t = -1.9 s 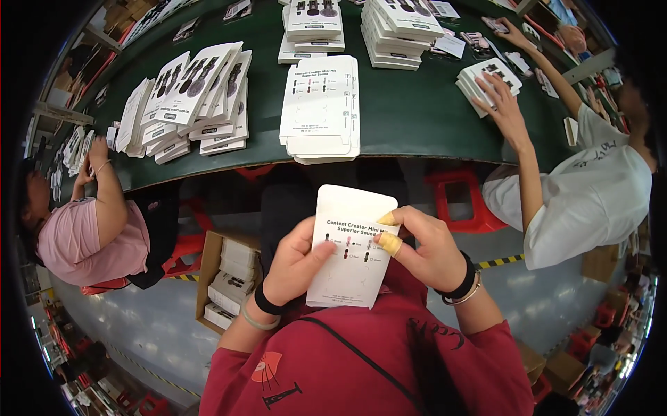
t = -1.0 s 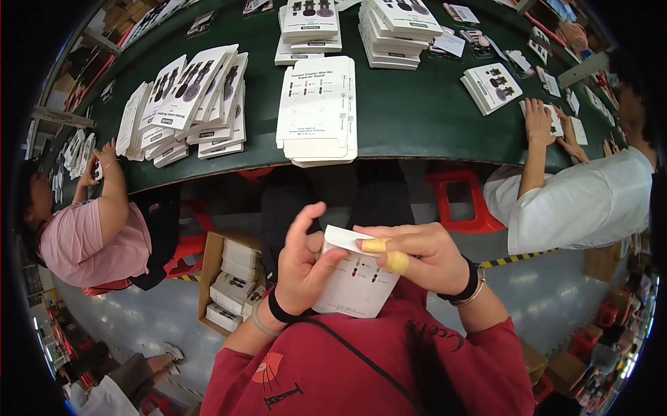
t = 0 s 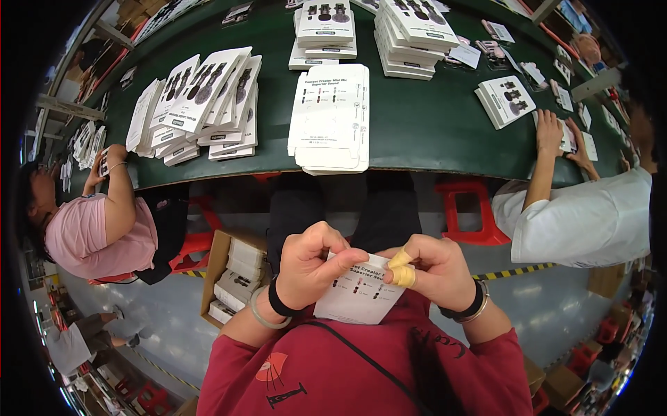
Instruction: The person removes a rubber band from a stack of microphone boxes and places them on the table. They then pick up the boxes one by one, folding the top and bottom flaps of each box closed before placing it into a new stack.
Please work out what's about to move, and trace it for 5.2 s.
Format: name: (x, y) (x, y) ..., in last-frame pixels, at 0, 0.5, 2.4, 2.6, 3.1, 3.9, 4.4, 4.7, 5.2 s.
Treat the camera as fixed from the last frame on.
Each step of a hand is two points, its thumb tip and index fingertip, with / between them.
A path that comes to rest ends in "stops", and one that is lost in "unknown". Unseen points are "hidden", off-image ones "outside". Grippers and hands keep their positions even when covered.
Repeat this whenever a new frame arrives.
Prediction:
white microphone box: (360, 288) (471, 129) (456, 127) (456, 127) (456, 127) (456, 127) (456, 127) hidden hidden
white microphone box: (330, 114) (330, 114) (354, 264) (359, 272) (357, 286) (362, 291) (427, 187) (456, 119) (455, 118)
white microphone box: hidden hidden (335, 117) (335, 117) (335, 117) (335, 117) (335, 117) (332, 115) (354, 127)
left hand: (362, 255)/(346, 254) (319, 118)/(294, 99) (332, 255)/(329, 223) (335, 262)/(331, 227) (341, 262)/(337, 232) (352, 251)/(342, 251) (331, 163)/(315, 143) (316, 117)/(293, 99) (305, 134)/(301, 128)
right hand: (389, 279)/(388, 263) (485, 164)/(494, 142) (391, 257)/(388, 229) (400, 241)/(382, 213) (385, 275)/(369, 255) (387, 263)/(378, 256) (461, 216)/(462, 187) (460, 156)/(462, 136) (420, 161)/(421, 137)

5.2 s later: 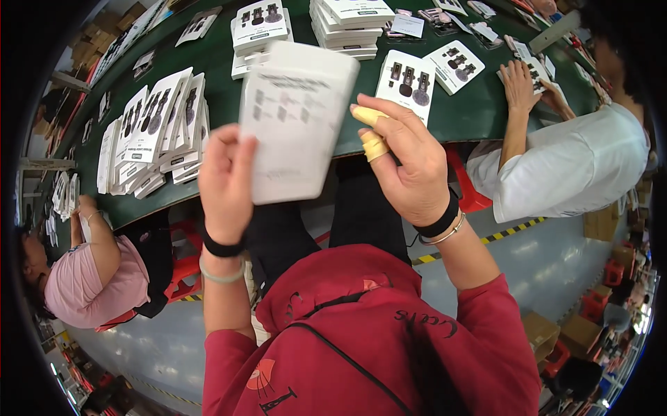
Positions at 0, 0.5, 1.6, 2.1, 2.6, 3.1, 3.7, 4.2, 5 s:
white microphone box: (295, 123) (310, 243) (335, 261) (334, 275) (331, 284) (331, 282) (388, 106) (402, 92) (393, 99)
white microphone box: hidden (279, 118) (279, 118) (279, 118) (279, 118) (279, 118) (279, 118) (268, 113) (321, 167)
left hand: (248, 142)/(244, 136) (304, 293)/(330, 234) (311, 258)/(297, 222) (318, 268)/(295, 227) (313, 248)/(316, 233) (322, 251)/(310, 252) (266, 130)/(240, 116) (257, 119)/(238, 114) (292, 211)/(286, 185)
right hand: (365, 141)/(359, 116) (328, 236)/(334, 220) (373, 229)/(360, 198) (361, 250)/(340, 232) (354, 256)/(335, 240) (354, 253)/(356, 245) (428, 137)/(431, 107) (410, 127)/(404, 107) (346, 168)/(350, 135)

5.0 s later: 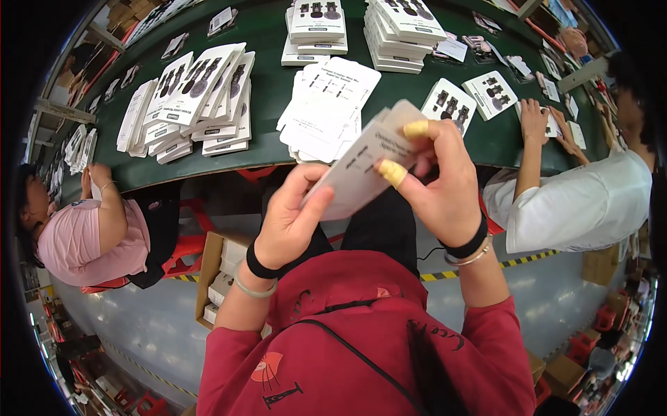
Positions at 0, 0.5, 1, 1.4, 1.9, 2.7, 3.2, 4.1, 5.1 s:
white microphone box: (365, 163) (353, 248) (351, 257) (362, 266) (353, 273) (350, 280) (417, 171) (453, 102) hidden
white microphone box: (331, 106) (331, 106) (331, 106) (331, 106) (331, 106) (331, 106) (331, 106) (370, 159) (357, 248)
left hand: (333, 198)/(331, 173) (336, 286)/(378, 243) (334, 258)/(331, 224) (336, 265)/(331, 228) (336, 257)/(324, 228) (345, 251)/(338, 248) (346, 160)/(323, 132) (333, 189)/(326, 189) (344, 269)/(344, 230)
right hand: (392, 167)/(401, 137) (394, 245)/(402, 232) (384, 258)/(385, 237) (397, 233)/(373, 214) (380, 267)/(362, 245) (385, 255)/(378, 249) (463, 190)/(469, 159) (391, 164)/(400, 141) (385, 247)/(386, 230)

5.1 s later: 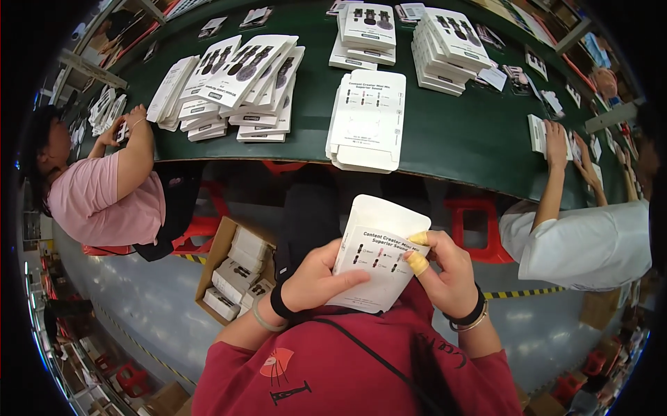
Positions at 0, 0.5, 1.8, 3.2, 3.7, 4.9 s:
white microphone box: (379, 255) (389, 267) (380, 281) (483, 139) stops
white microphone box: (368, 119) (368, 119) (368, 119) (402, 196) (380, 253) (382, 276)
left hand: (363, 273)/(368, 235) (367, 266)/(367, 224) (379, 250)/(372, 245) (372, 223)/(373, 205) (360, 289)/(395, 251) (368, 262)/(361, 224)
right hand: (407, 258)/(410, 242) (429, 237)/(405, 220) (411, 269)/(413, 257) (427, 191)/(440, 170) (412, 261)/(424, 248) (415, 266)/(404, 247)

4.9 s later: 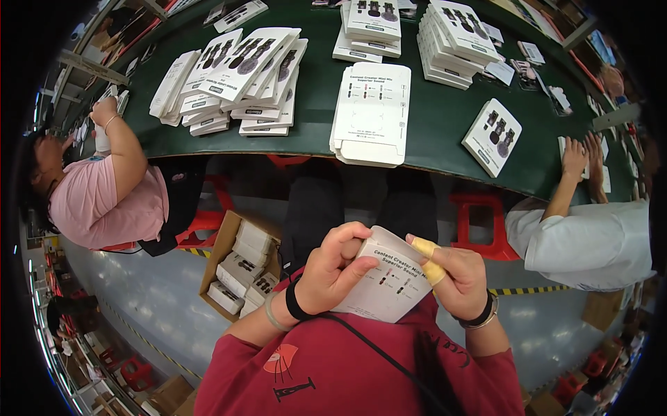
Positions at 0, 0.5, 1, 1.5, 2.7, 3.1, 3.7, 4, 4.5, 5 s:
white microphone box: (387, 276) (385, 281) (387, 278) (478, 167) (497, 140) (497, 140) (497, 140) (497, 140) hidden hidden
white microphone box: (372, 112) (372, 112) (372, 112) (372, 112) (396, 230) (388, 256) (391, 255) (392, 261) (391, 271) (385, 276)
left hand: (372, 261)/(366, 222) (375, 251)/(382, 233) (382, 252)/(371, 247) (372, 135)/(348, 105) (376, 270)/(387, 233) (366, 292)/(402, 253) (366, 254)/(361, 210) (366, 253)/(367, 214) (363, 247)/(356, 213) (372, 236)/(380, 230)
right hand: (420, 266)/(410, 247) (414, 267)/(401, 248) (415, 261)/(412, 257) (499, 202)/(506, 177) (419, 235)/(432, 216) (424, 262)/(431, 251) (425, 255)/(427, 228) (435, 241)/(412, 222) (424, 267)/(411, 246) (418, 262)/(405, 239)

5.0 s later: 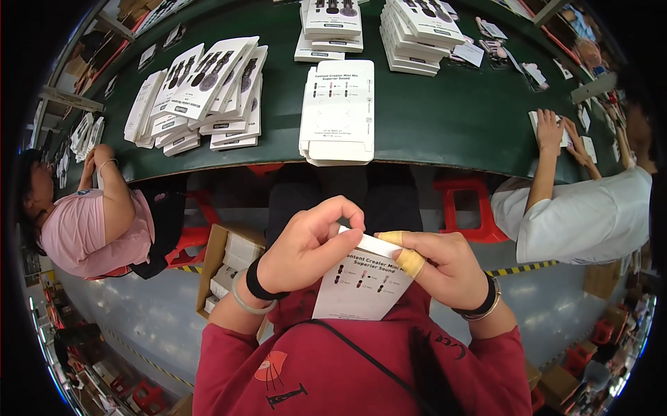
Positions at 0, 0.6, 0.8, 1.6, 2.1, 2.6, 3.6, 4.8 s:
white microphone box: (365, 277) (368, 267) (438, 159) (468, 116) stops
white microphone box: (339, 110) (339, 110) (339, 110) (367, 113) (365, 247) (371, 258) (360, 266) (350, 271)
left hand: (349, 237)/(356, 231) (357, 228)/(350, 219) (344, 140)/(321, 120) (326, 130)/(321, 126) (359, 292)/(386, 238) (357, 291)/(373, 255) (339, 251)/(331, 220) (341, 231)/(329, 235)
right hand: (397, 259)/(382, 237) (408, 259)/(404, 241) (471, 189)/(474, 165) (425, 145)/(427, 121) (391, 240)/(403, 219) (395, 266)/(406, 251) (384, 259)/(372, 232) (374, 259)/(376, 245)

